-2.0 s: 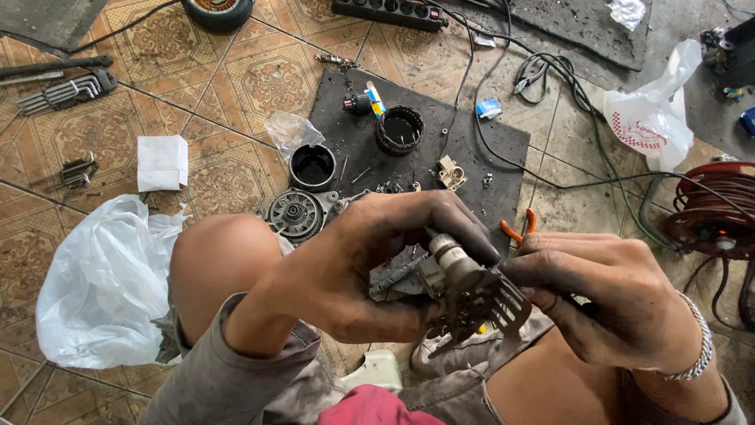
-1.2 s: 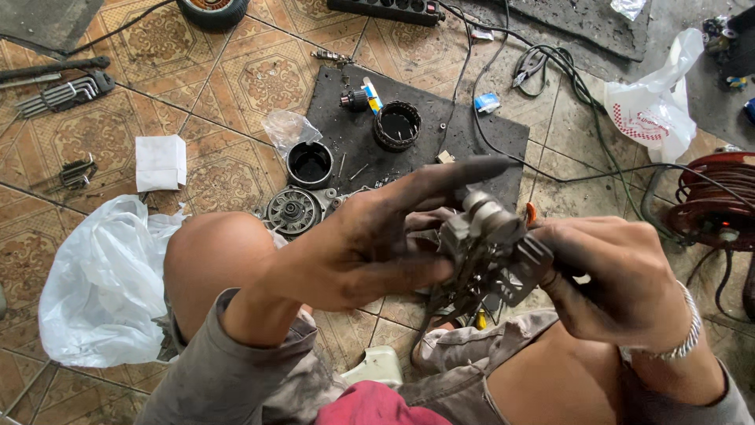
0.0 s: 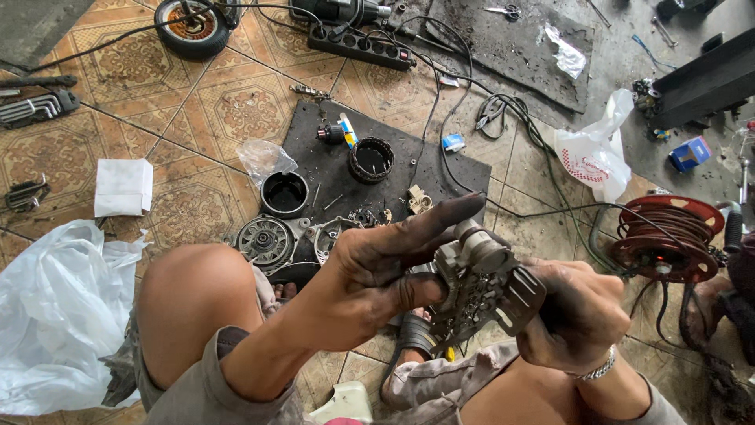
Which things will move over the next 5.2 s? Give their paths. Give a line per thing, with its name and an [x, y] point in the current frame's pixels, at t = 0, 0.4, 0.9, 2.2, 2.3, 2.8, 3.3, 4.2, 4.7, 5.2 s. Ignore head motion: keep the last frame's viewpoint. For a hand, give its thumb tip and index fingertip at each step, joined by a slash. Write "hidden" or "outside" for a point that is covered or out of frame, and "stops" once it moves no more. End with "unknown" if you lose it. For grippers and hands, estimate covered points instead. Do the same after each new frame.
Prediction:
grey finned alternator rectifier housing: [481, 287] [483, 287] [491, 295] [492, 301] [493, 299] [495, 300] [478, 295] [472, 282] [480, 306] [421, 214]
left hand: [441, 298]/[467, 215] [443, 300]/[463, 217] [449, 315]/[470, 221] [448, 317]/[465, 237] [449, 316]/[464, 235] [448, 324]/[459, 236] [434, 316]/[442, 255] [430, 304]/[441, 223] [442, 305]/[470, 243] [390, 232]/[408, 155]
right hand: [522, 302]/[521, 296] [515, 307]/[520, 297] [522, 322]/[529, 313] [524, 334]/[525, 302] [522, 338]/[526, 301] [526, 328]/[533, 301] [516, 316]/[508, 282] [508, 310]/[512, 307] [516, 335]/[484, 301] [559, 276]/[548, 256]

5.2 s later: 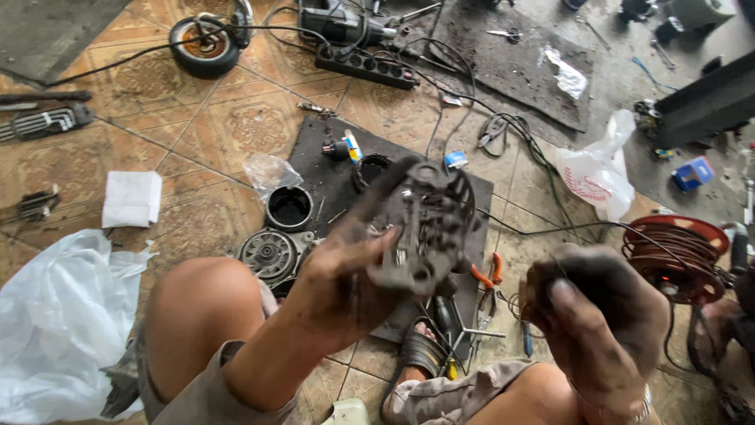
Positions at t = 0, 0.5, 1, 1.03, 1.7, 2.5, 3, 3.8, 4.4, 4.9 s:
grey finned alternator rectifier housing: [425, 229] [428, 249] [438, 270] [438, 271] [434, 274] [399, 234] [412, 242] [436, 269] stops
thin bent metal wire: [559, 269] [493, 333] [522, 296] [523, 296] [521, 319] [494, 245] [496, 253] [457, 311] hidden hidden
left hand: [394, 247]/[412, 171] [407, 245]/[476, 237] [409, 263]/[456, 244] [410, 262]/[456, 247] [410, 272]/[457, 242] [387, 242]/[436, 223] [409, 273]/[405, 223] [403, 248]/[454, 236] [412, 252]/[453, 243] [411, 253]/[456, 260]
right hand: [559, 292]/[549, 272] [523, 330]/[513, 299] [530, 347]/[519, 325] [529, 348]/[520, 325] [557, 364]/[532, 335] [494, 270]/[491, 237] [481, 266]/[461, 232] [481, 321]/[487, 309] [472, 289]/[477, 311] [475, 290]/[482, 300]

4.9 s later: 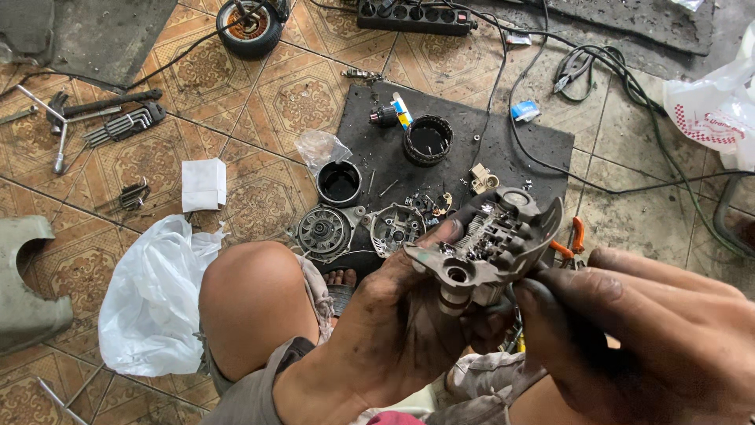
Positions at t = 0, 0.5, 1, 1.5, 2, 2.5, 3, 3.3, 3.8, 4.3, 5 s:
grey finned alternator rectifier housing: [487, 250] [486, 254] [485, 255] [491, 260] [492, 257] [490, 262] [495, 273] stops
left hand: [448, 234]/[506, 240] [444, 234]/[504, 254] [447, 234]/[500, 262] [449, 238]/[504, 267] [448, 243]/[505, 252] [451, 245]/[496, 273] [461, 246]/[519, 285] [464, 250]/[522, 266] [463, 249]/[527, 268] [460, 248]/[528, 248] [468, 249]/[523, 252]
right hand: [524, 284]/[535, 297] [532, 293]/[547, 310] [528, 285]/[547, 312] [524, 301]/[541, 303] [534, 309]/[543, 304] [552, 310]/[564, 320] [539, 323]/[564, 329] [543, 327]/[547, 329] [540, 324]/[547, 318] [541, 326]/[555, 316] [552, 319]/[563, 340]

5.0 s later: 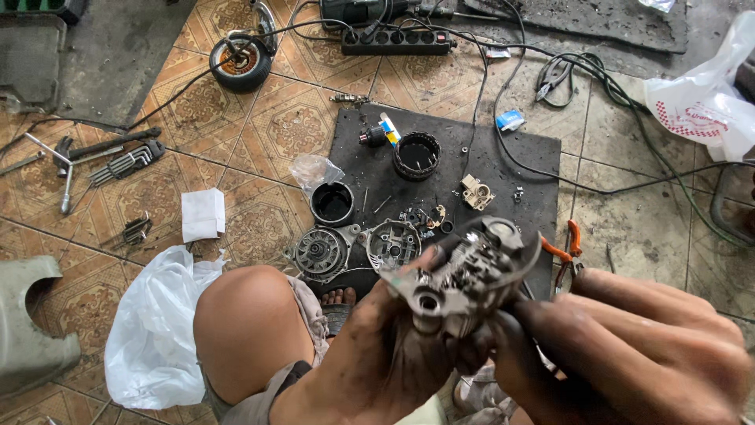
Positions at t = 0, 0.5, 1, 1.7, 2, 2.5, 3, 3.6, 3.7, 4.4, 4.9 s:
grey finned alternator rectifier housing: [465, 277] [454, 286] [454, 286] [449, 290] [451, 291] [439, 280] [436, 286] [437, 282] [436, 274] [446, 274] [450, 280]
thin bent metal wire: hidden [486, 333] [483, 350] [479, 358] [467, 367] [467, 357] [480, 347] [475, 339] [471, 328] [483, 329] [490, 313]
left hand: [434, 257]/[485, 256] [423, 263]/[473, 269] [418, 275]/[465, 262] [421, 265]/[472, 295] [406, 268]/[463, 271] [408, 260]/[470, 283] [412, 257]/[475, 297] [399, 248]/[471, 261] [401, 239]/[470, 257] [395, 261]/[458, 233] [402, 261]/[455, 241]
right hand: [502, 315]/[516, 334] [510, 340]/[517, 328] [504, 359]/[511, 342] [502, 362]/[507, 356] [488, 383]/[497, 370] [486, 373]/[491, 344] [523, 353]/[497, 336] [511, 354]/[498, 333] [508, 335]/[498, 324] [502, 329]/[502, 309] [503, 314]/[518, 311]

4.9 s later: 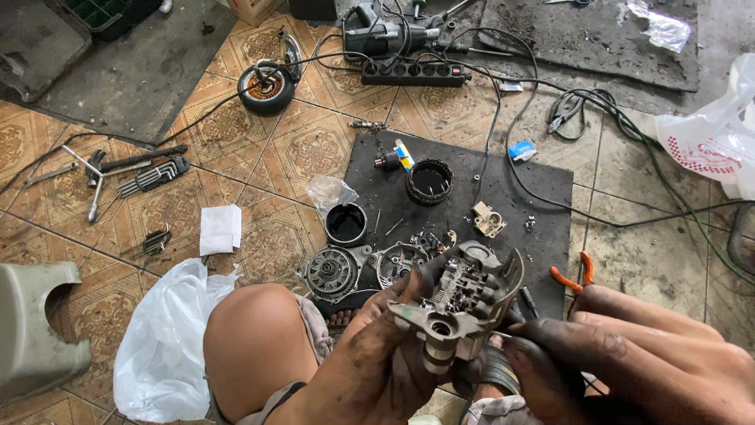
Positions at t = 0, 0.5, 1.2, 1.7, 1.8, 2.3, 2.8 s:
grey finned alternator rectifier housing: [464, 302] [457, 304] [455, 294] [452, 298] [452, 299] [456, 304] [451, 292]
thin bent metal wire: [503, 335] hidden hidden [487, 345] [490, 344] [489, 340] hidden
left hand: [418, 281]/[469, 265] [416, 291]/[452, 266] [421, 280]/[458, 277] [421, 283]/[485, 290] [422, 287]/[473, 280] [424, 282]/[477, 278] [418, 285]/[445, 268]
right hand: [515, 338]/[530, 335] [499, 328]/[513, 342] [493, 328]/[519, 330] [505, 343]/[521, 358] [505, 341]/[521, 358] [495, 339]/[514, 353] [494, 329]/[516, 343]

